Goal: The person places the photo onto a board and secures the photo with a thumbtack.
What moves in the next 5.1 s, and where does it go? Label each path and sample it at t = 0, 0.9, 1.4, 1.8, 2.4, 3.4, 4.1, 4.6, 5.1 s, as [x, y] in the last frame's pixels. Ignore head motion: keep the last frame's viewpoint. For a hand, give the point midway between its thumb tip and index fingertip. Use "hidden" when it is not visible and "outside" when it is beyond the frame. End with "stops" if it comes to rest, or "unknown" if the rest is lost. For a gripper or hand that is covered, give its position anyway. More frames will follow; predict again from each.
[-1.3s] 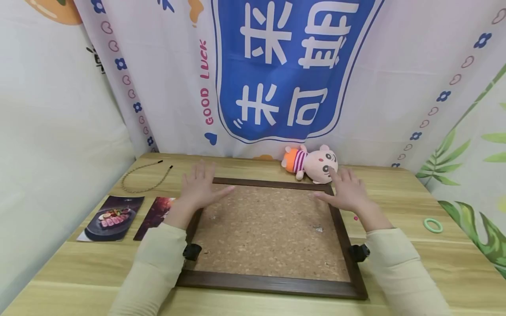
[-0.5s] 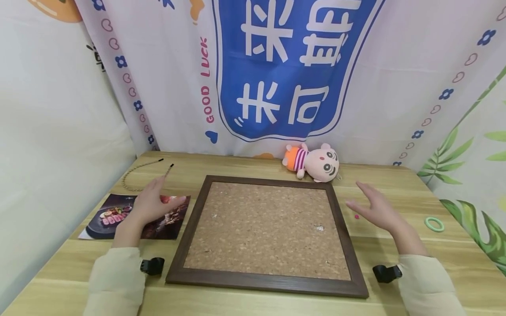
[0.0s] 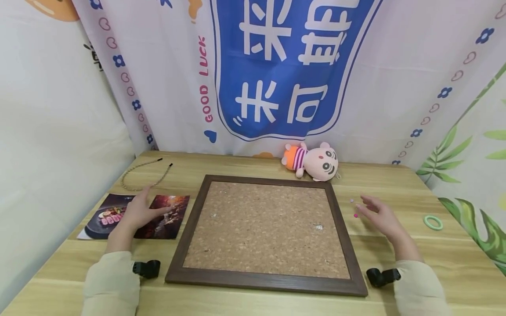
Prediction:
red autumn landscape photo: [163, 217] [163, 216] [164, 216] [159, 209] [185, 185] [267, 187] [303, 200] [310, 205] [312, 207]
pink thumbtack: [356, 214] [355, 214] [357, 210] [363, 203] [365, 193] [325, 165] [318, 171] [314, 179] [313, 183]
left hand: [154, 195] [150, 206] [148, 205] [143, 196] [166, 178] [247, 181] [284, 192] [292, 198] [292, 200]
right hand: [352, 200] [348, 214] [351, 210] [356, 202] [355, 195] [317, 166] [310, 172] [307, 178] [306, 183]

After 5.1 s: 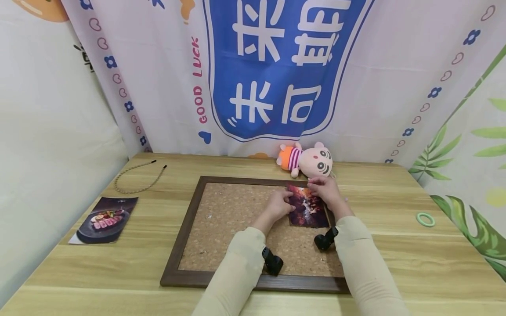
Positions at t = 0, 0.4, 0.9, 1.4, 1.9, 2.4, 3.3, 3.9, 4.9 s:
right hand: [301, 183] [301, 186] [298, 188] [297, 189] [297, 190] [297, 191] [296, 189] [298, 191] [316, 172]

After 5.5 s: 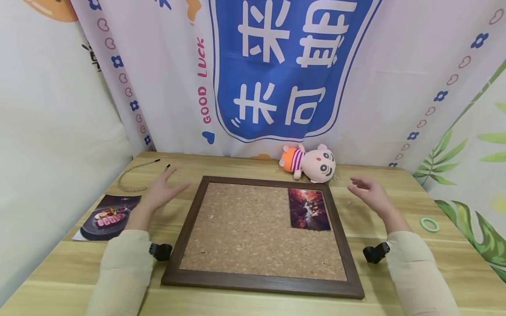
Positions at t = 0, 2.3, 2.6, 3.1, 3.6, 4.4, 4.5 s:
dark steak dish photo: [108, 218] hidden [152, 199] [190, 193] [207, 191] [222, 193] [223, 195]
clear thumbtack: [350, 203] [357, 194] [352, 189] [340, 186] [332, 182] [289, 163] [282, 164]
right hand: [342, 181] [350, 193] [345, 187] [334, 184] [325, 181] [282, 164] [274, 166]

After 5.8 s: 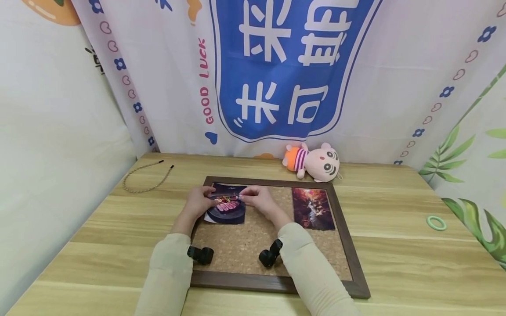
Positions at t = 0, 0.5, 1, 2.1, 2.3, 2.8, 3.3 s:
clear thumbtack: [240, 195] [238, 196] [237, 197] [231, 186] stops
right hand: [233, 196] [233, 197] [232, 197] [225, 185] stops

